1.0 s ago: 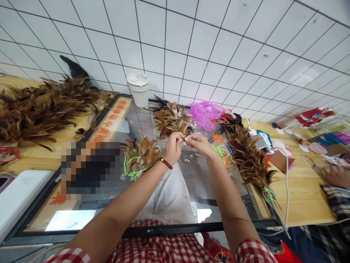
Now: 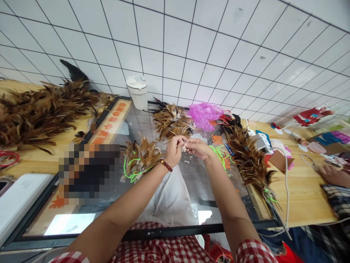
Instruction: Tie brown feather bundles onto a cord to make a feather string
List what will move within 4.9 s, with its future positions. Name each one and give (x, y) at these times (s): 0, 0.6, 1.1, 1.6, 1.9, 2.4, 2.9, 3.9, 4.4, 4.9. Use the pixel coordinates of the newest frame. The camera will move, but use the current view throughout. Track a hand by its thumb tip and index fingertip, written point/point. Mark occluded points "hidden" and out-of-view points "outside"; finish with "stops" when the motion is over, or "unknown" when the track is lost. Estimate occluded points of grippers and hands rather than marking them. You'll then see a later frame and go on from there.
tied brown feather bundle: (182, 141) (184, 135) (185, 137) (145, 154) (145, 156) (145, 156) (145, 156) hidden hidden hidden
left hand: (182, 142)/(183, 144) (186, 143)/(186, 149) (187, 147)/(186, 151) unknown
right hand: (185, 145)/(185, 147) (187, 141)/(189, 140) (190, 139)/(192, 139) (140, 160)/(144, 163) (186, 137)/(185, 134) (210, 141)/(209, 140) (179, 140)/(175, 136) (197, 133)/(196, 134) (187, 134)/(186, 133) (192, 157)/(188, 157)

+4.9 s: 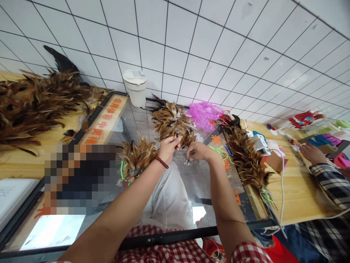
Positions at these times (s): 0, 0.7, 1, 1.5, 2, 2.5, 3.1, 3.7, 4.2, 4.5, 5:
bunch of brown feathers: (177, 136) (184, 140) (178, 135) (175, 134) (186, 142) (178, 135) (178, 135) (184, 141) stops
left hand: (183, 138)/(182, 139) (190, 147)/(188, 150) (182, 138)/(181, 142) (179, 136)/(180, 137) (188, 149)/(190, 151) (180, 136)/(181, 140) (181, 136)/(181, 140) (186, 142)/(185, 144) (186, 143)/(184, 144) (188, 143)/(188, 146) (188, 144)/(189, 146)
right hand: (192, 158)/(187, 158) (194, 142)/(190, 144) (186, 136)/(188, 135) (197, 150)/(194, 153) (195, 143)/(192, 145) (194, 142)/(191, 142) (194, 137)/(197, 139) (192, 138)/(190, 136) (185, 142)/(185, 140) (185, 138)/(189, 143) (184, 139)/(189, 144)

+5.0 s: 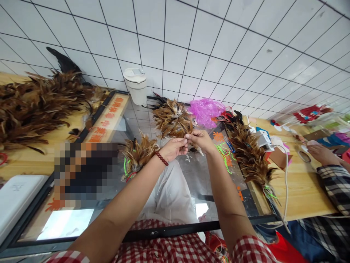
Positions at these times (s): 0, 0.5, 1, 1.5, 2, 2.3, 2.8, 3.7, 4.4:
right hand: (185, 136)/(190, 141) (185, 138)/(191, 144) (184, 139)/(191, 144) (199, 146)/(200, 146) (192, 135)/(193, 137) (183, 137)/(186, 137) (199, 143)/(195, 140) (189, 136)/(190, 140) (184, 140)/(185, 133)

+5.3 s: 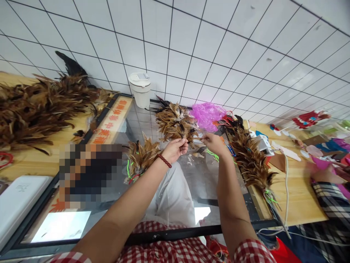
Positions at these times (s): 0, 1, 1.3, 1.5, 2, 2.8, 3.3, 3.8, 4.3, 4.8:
left hand: (185, 140)/(187, 141) (188, 141)/(188, 143) (187, 140)/(187, 143) (186, 140)/(186, 142) (187, 140)/(187, 142) (191, 147)/(194, 149) (189, 142)/(189, 144) stops
right hand: (201, 141)/(201, 141) (188, 141)/(189, 139) (189, 141)/(188, 143) (188, 142)/(186, 145) (186, 144)/(186, 131) (190, 143)/(191, 144) (207, 143)/(204, 141) (199, 139)/(199, 140) (192, 137)/(193, 137) (190, 141)/(192, 142)

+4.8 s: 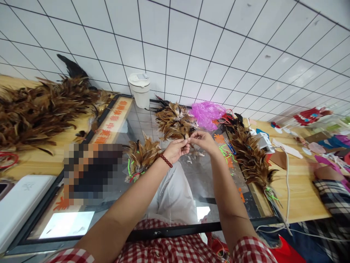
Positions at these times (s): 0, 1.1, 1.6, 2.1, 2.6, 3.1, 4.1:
right hand: (189, 140)/(192, 140) (187, 135)/(190, 138) (191, 142)/(195, 146) (190, 136)/(191, 138) (198, 141)/(193, 140) (197, 135)/(197, 136) (188, 133)/(190, 136)

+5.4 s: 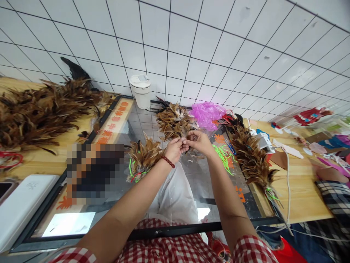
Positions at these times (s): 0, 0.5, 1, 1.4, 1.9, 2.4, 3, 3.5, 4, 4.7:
bunch of brown feathers: (183, 136) (184, 136) (183, 136) (189, 137) (185, 136) (185, 135) (185, 135) (190, 139) (189, 139) (180, 134)
left hand: (186, 138)/(185, 140) (188, 141)/(189, 142) (186, 140)/(186, 142) (193, 147)/(193, 151) (188, 141)/(189, 141) (187, 139)/(187, 140) (186, 138)/(186, 140) (195, 146)/(193, 150) (194, 146)/(193, 150) (184, 136)/(184, 138)
right hand: (184, 141)/(186, 139) (185, 141)/(186, 133) (186, 141)/(186, 134) (192, 141)/(193, 143) (185, 148)/(185, 130) (188, 146)/(185, 130) (198, 153)/(196, 154) (196, 147)/(194, 145) (195, 146)/(194, 146) (194, 144)/(194, 146)

